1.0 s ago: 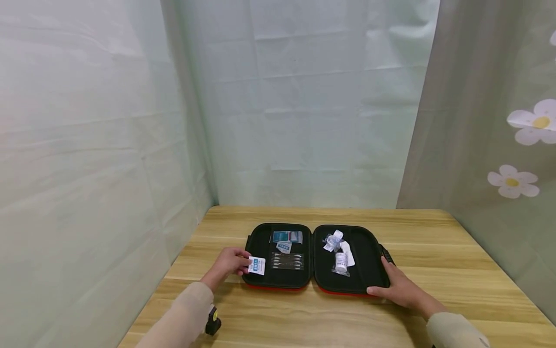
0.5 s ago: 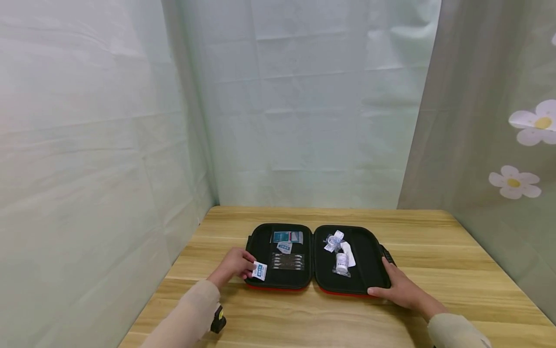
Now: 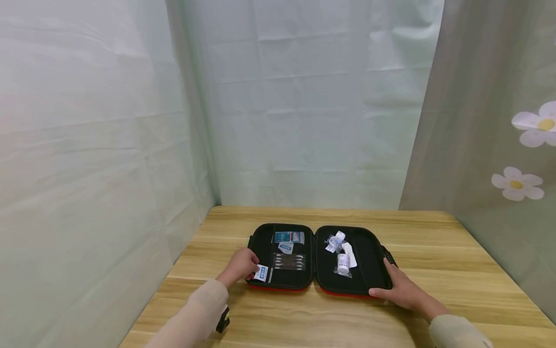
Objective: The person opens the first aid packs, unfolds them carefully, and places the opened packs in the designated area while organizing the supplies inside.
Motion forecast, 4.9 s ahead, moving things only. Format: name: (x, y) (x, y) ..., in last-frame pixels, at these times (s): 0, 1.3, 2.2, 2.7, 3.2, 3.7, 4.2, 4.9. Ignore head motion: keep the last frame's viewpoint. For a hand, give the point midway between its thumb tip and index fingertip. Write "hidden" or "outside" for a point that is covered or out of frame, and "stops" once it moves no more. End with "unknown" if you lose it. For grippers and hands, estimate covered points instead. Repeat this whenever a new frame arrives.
white and blue wipe packet: (263, 274) (278, 278) stops
left hand: (249, 269) (257, 266) (253, 256) (247, 256) (246, 264) stops
right hand: (370, 276) (370, 276) (370, 274) (367, 263) (348, 260) (338, 260) (331, 267) (332, 260)

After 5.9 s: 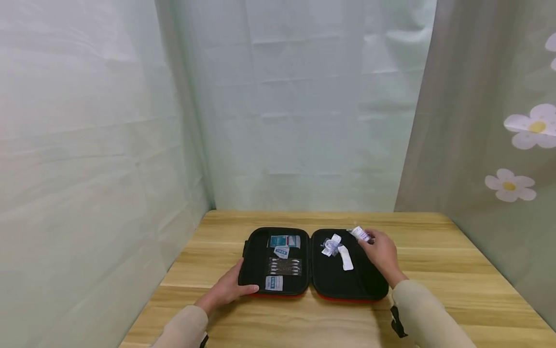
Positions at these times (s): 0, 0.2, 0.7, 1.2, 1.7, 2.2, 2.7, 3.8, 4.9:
wrapped white gauze roll: (360, 234) (363, 235) (361, 239) (358, 241) (353, 244) (352, 245) (351, 247) (338, 242) (335, 242)
right hand: (354, 238) (356, 239) (356, 244) (355, 248) (347, 249) (345, 245) (348, 252) (345, 239) (333, 226)

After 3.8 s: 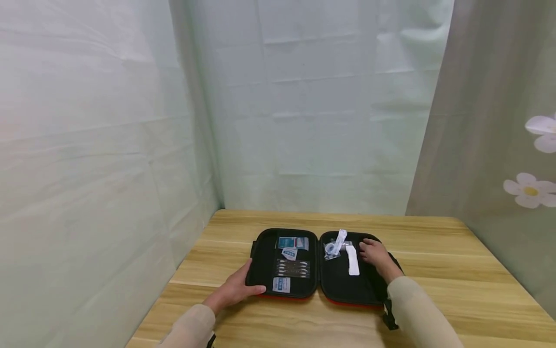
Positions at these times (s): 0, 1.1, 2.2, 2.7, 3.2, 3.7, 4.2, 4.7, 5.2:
white wrapped adhesive bandage: (339, 242) (340, 242) (353, 236) (374, 245) (384, 253) (375, 257) (371, 258) (361, 259) (358, 259)
right hand: (354, 242) (342, 229) (355, 229) (380, 243) (388, 255) (380, 259) (374, 258) (362, 261) (359, 260)

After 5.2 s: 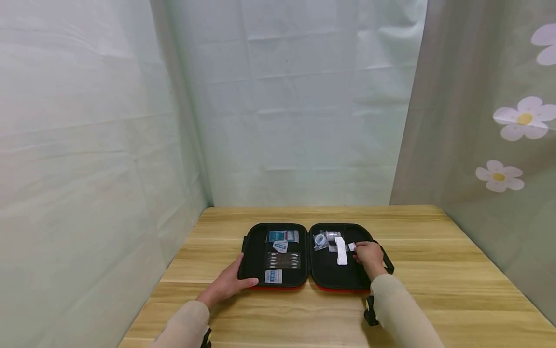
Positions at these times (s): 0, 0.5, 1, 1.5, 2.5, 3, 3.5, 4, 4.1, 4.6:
white wrapped adhesive bandage: (347, 247) (334, 248) (329, 247) stops
tape roll in clear wrapper: (320, 240) (320, 240) (320, 240) (320, 240) (320, 240) (320, 240) (320, 240) (328, 233) (331, 232) (351, 234)
right hand: (348, 249) (344, 247) (343, 243) (342, 243) (330, 239) (319, 247) (318, 243) (328, 233) (332, 231) (351, 233)

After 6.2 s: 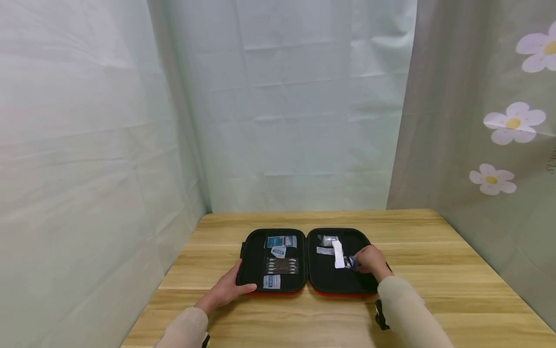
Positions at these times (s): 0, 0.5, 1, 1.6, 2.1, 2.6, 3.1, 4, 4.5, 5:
tape roll in clear wrapper: (349, 262) (347, 261) (335, 263) stops
right hand: (349, 262) (347, 261) (344, 251) (342, 254) (341, 251) (339, 249) (336, 254) (337, 265) (333, 266) (329, 266)

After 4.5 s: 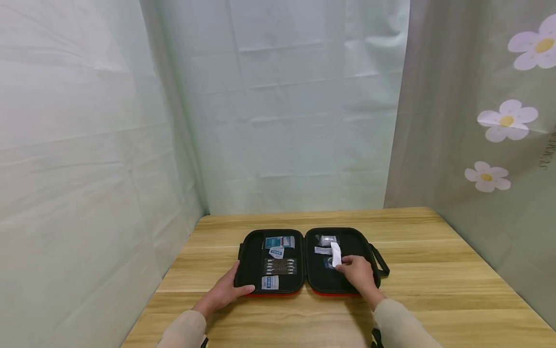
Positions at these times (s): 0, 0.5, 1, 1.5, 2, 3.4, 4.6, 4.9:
white wrapped adhesive bandage: (336, 254) (337, 254) (339, 250) (339, 252) (344, 250) (367, 259) (363, 270) (360, 270)
right hand: (332, 266) (327, 266) (330, 261) (343, 256) (349, 253) (373, 260) (367, 267) (365, 266)

